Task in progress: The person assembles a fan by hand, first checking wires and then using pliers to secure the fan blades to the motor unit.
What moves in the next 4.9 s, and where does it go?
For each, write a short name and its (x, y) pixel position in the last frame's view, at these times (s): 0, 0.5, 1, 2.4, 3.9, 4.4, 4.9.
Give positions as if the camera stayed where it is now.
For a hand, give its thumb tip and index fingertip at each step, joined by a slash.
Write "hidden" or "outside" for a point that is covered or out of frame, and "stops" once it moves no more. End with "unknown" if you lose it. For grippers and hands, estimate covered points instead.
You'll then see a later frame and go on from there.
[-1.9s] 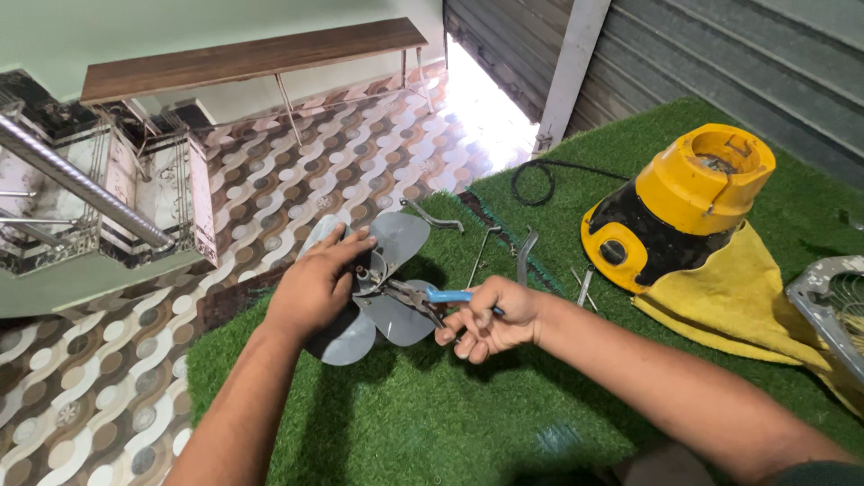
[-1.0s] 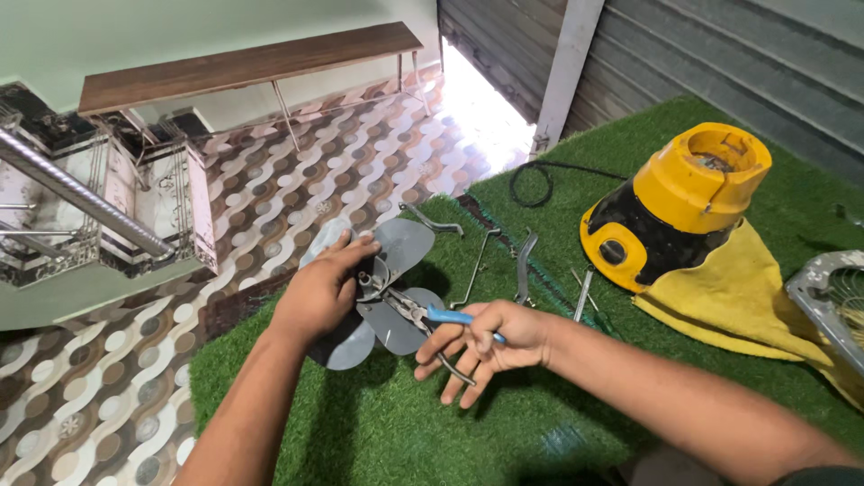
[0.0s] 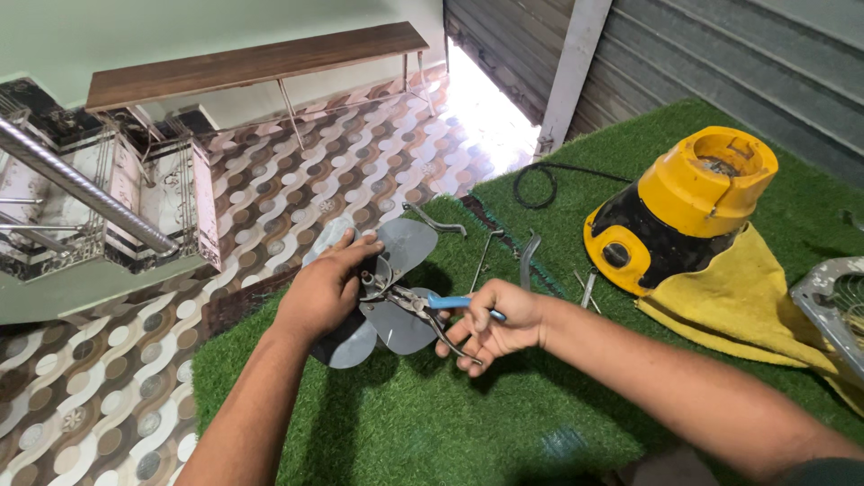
blue-handled pliers: (433, 311) (432, 308) (430, 308) (429, 308) (432, 311) (434, 308) (436, 290)
right hand: (482, 322)/(443, 324) (483, 326)/(434, 332) (483, 331)/(432, 333) (475, 335)/(433, 334) (478, 342)/(441, 319) (481, 340)/(443, 316) (467, 321)/(447, 304)

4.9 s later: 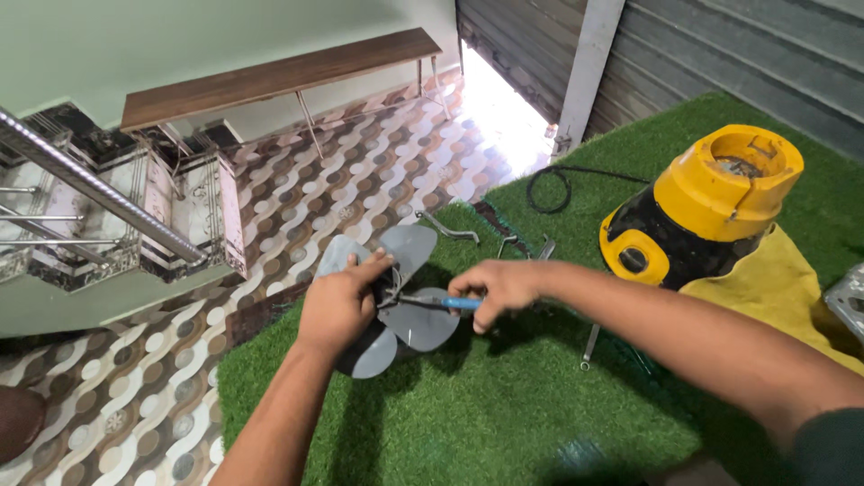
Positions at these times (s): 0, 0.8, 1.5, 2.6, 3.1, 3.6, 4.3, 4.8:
blue-handled pliers: (448, 302) (450, 340) (490, 297) (446, 332) stops
right hand: (480, 333)/(460, 316) (469, 368)/(454, 332) (512, 321)/(507, 303) (499, 349)/(442, 365) (502, 350)/(441, 368) (484, 361)/(444, 366) (490, 350)/(463, 338) (498, 356)/(448, 367)

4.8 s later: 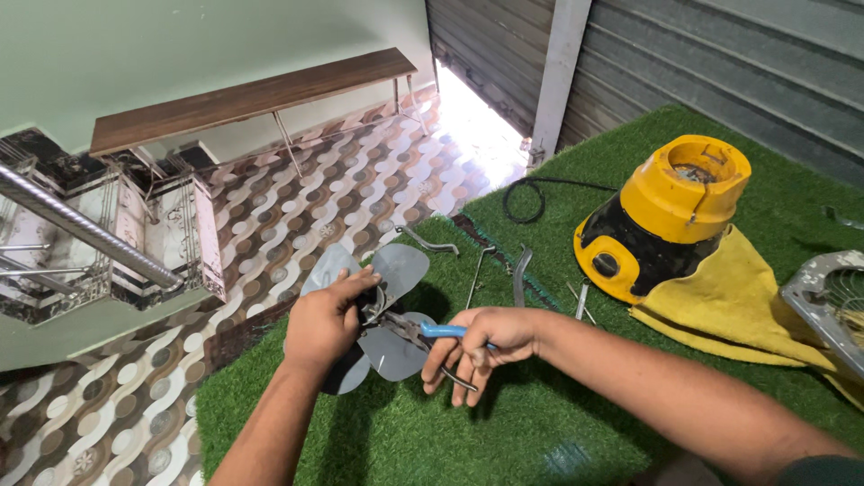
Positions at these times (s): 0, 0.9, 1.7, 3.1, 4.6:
right hand: (480, 361)/(432, 376) (470, 357)/(437, 344) (468, 369)/(443, 329) (481, 351)/(421, 365) (461, 367)/(442, 354)

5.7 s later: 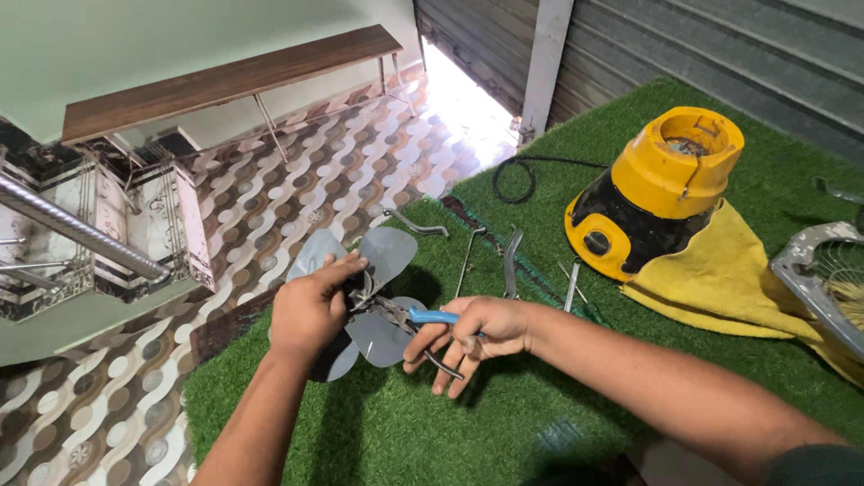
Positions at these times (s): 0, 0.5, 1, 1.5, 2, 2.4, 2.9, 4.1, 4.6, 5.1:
right hand: (472, 343)/(414, 356) (474, 338)/(411, 354) (470, 345)/(405, 358) (461, 346)/(409, 352) (459, 342)/(410, 334) (454, 359)/(410, 335) (466, 368)/(433, 367) (469, 342)/(407, 356) (467, 342)/(407, 353) (469, 340)/(423, 335)

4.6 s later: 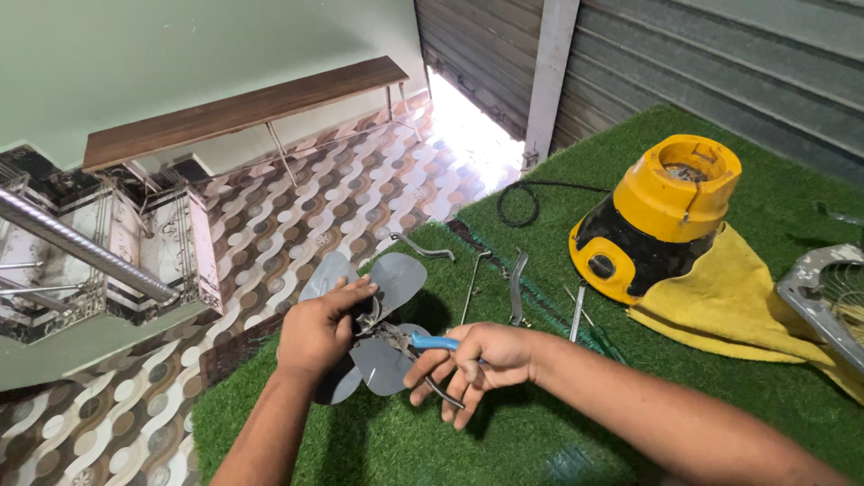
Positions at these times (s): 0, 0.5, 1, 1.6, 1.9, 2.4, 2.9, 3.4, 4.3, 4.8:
blue-handled pliers: (419, 350) (419, 345) (418, 343) (420, 351) (424, 348) (430, 323) (431, 355) (417, 358) (431, 348) (432, 359)
right hand: (473, 371)/(413, 381) (475, 369)/(429, 364) (466, 378)/(445, 358) (457, 393)/(440, 377) (466, 395)/(452, 368) (466, 342)/(450, 318) (491, 380)/(429, 389) (477, 378)/(402, 385) (470, 385)/(422, 377) (468, 396)/(428, 387)

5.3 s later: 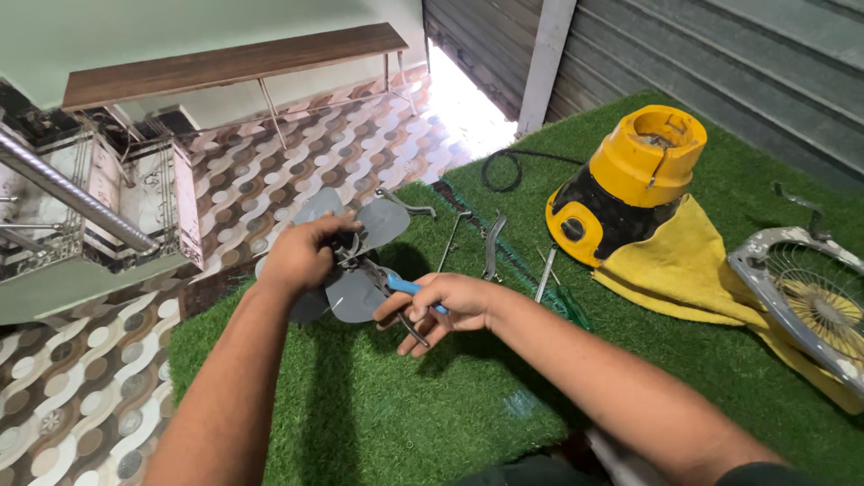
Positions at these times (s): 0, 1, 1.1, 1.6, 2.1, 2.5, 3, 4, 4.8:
right hand: (417, 316)/(383, 318) (425, 302)/(366, 308) (426, 303)/(366, 309) (422, 304)/(373, 308) (420, 312)/(362, 317) (420, 318)/(379, 315) (423, 315)/(359, 318) (427, 294)/(376, 298) (414, 320)/(409, 308)

